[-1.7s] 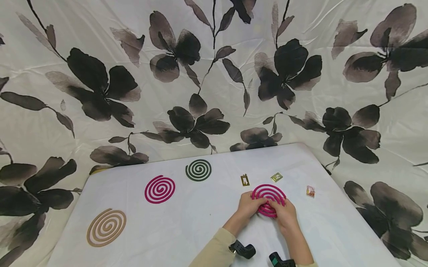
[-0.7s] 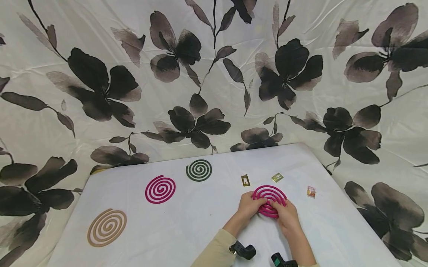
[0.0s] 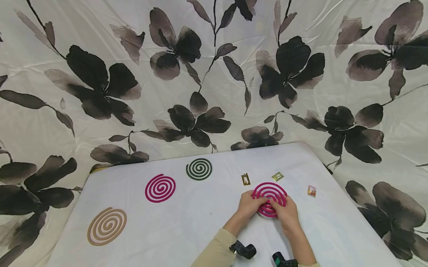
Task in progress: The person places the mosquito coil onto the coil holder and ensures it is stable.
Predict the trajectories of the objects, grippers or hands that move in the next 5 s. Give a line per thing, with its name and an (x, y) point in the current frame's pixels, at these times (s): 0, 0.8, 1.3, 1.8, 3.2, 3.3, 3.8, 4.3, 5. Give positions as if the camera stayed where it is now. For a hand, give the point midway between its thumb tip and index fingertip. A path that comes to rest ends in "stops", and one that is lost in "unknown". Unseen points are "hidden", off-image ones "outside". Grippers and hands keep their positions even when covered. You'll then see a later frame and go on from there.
left hand: (259, 196) (258, 195) (258, 195) (257, 195) (254, 196) (253, 196) (249, 198) (238, 204) (217, 215)
right hand: (268, 194) (266, 195) (266, 194) (266, 194) (269, 196) (269, 196) (271, 196) (272, 202) (264, 213)

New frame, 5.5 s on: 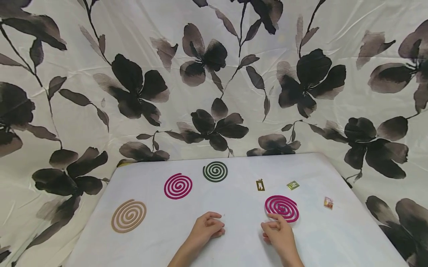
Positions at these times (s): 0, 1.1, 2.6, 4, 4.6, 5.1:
tan mosquito coil: (128, 216) (128, 216) (129, 216) (137, 217) (147, 215) (149, 216)
left hand: (216, 219) (157, 218) (121, 220) (136, 228) (145, 228) (137, 219)
right hand: (257, 217) (212, 213) (189, 219) (184, 222) (179, 217) (172, 213)

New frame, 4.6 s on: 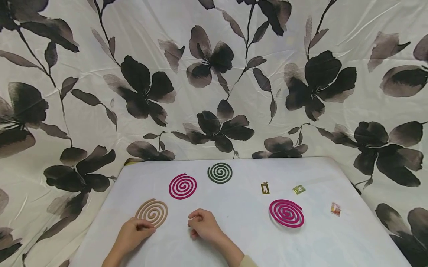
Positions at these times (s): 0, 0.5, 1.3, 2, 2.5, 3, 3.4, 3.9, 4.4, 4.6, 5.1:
tan mosquito coil: (151, 214) (153, 215) (152, 215) (152, 216) (150, 217) (156, 216) (161, 214) (168, 213) (175, 212) (179, 212) (186, 208)
left hand: (149, 227) (142, 218) (135, 211) (138, 211) (134, 211) (142, 209) (146, 208) (153, 206) (160, 205) (163, 205) (171, 201)
right hand: (183, 217) (176, 213) (163, 213) (158, 217) (157, 216) (164, 210) (169, 208) (175, 206) (183, 206) (186, 206) (194, 203)

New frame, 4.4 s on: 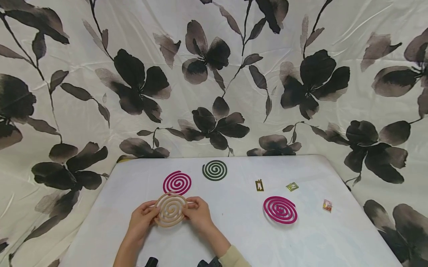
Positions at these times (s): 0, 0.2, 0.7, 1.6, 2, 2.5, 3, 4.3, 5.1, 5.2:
tan mosquito coil: (170, 210) (173, 210) (181, 206) (193, 204) (200, 200) (205, 201) (210, 199) (223, 191) (233, 181) (234, 180)
left hand: (154, 203) (158, 203) (166, 199) (180, 194) (185, 194) (191, 193) (197, 190) (211, 185) (220, 175) (221, 174)
right hand: (178, 204) (181, 203) (188, 200) (199, 200) (205, 198) (210, 198) (214, 195) (224, 188) (232, 178) (232, 176)

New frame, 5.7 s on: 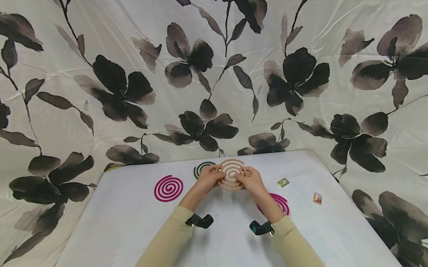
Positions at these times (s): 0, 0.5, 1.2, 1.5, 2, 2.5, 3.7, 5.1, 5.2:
tan mosquito coil: (232, 174) (239, 169) (250, 160) (251, 159) (251, 165) (252, 168) (253, 173) stops
left hand: (218, 170) (226, 164) (238, 155) (240, 157) (241, 162) (242, 164) (242, 169) stops
right hand: (229, 172) (237, 166) (247, 158) (248, 157) (248, 164) (249, 166) (249, 170) stops

